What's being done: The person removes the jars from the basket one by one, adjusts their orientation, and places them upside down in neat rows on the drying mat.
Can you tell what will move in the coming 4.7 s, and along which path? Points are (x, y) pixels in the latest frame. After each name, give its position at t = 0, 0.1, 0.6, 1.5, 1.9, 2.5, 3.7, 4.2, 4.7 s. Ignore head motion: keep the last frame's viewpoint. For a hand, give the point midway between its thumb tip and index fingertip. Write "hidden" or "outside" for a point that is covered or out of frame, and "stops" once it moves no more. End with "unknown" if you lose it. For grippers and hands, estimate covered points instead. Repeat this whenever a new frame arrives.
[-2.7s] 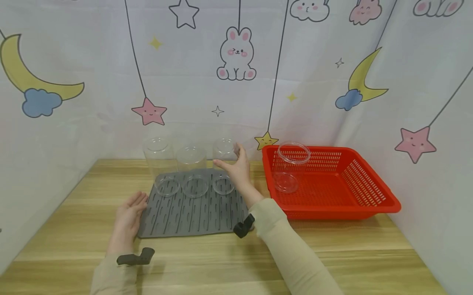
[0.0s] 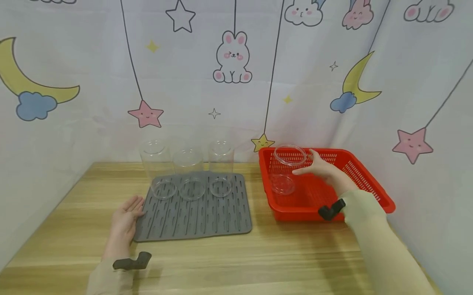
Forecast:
large clear plastic jar: (286, 170) (286, 170) (286, 170) (286, 170) (289, 167) (296, 154) (255, 149) (254, 167) (244, 177)
right hand: (296, 160) (295, 162) (290, 162) (286, 160) (289, 156) (296, 143) (253, 147) (231, 170) (223, 181)

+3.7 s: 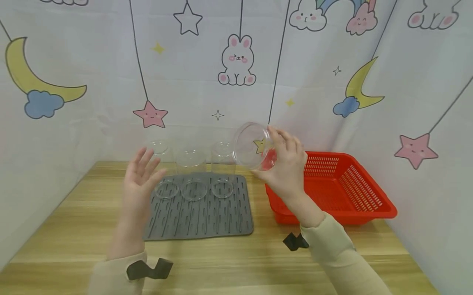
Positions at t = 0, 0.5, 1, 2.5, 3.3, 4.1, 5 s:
large clear plastic jar: (256, 148) (255, 167) (245, 175) (234, 173) (230, 167) (234, 170) (222, 173)
left hand: (154, 157) (188, 166) (207, 174) (201, 173) (196, 171) (201, 174) (178, 165)
right hand: (256, 147) (233, 169) (225, 180) (222, 186) (261, 164) (253, 167) (244, 162)

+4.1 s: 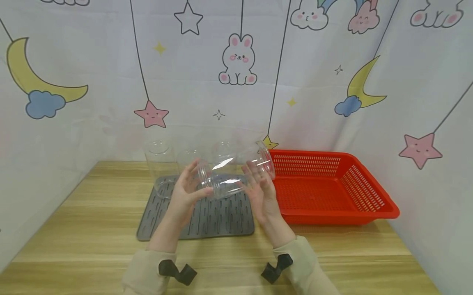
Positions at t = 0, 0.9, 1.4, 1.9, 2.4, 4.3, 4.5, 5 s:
large clear plastic jar: (235, 170) (223, 173) (207, 174) (185, 179) (169, 191) (159, 202) stops
left hand: (202, 174) (179, 165) (142, 167) (135, 181) (140, 193) (142, 203) stops
right hand: (255, 167) (245, 162) (220, 165) (192, 167) (174, 179) (163, 189) (164, 188) (174, 184)

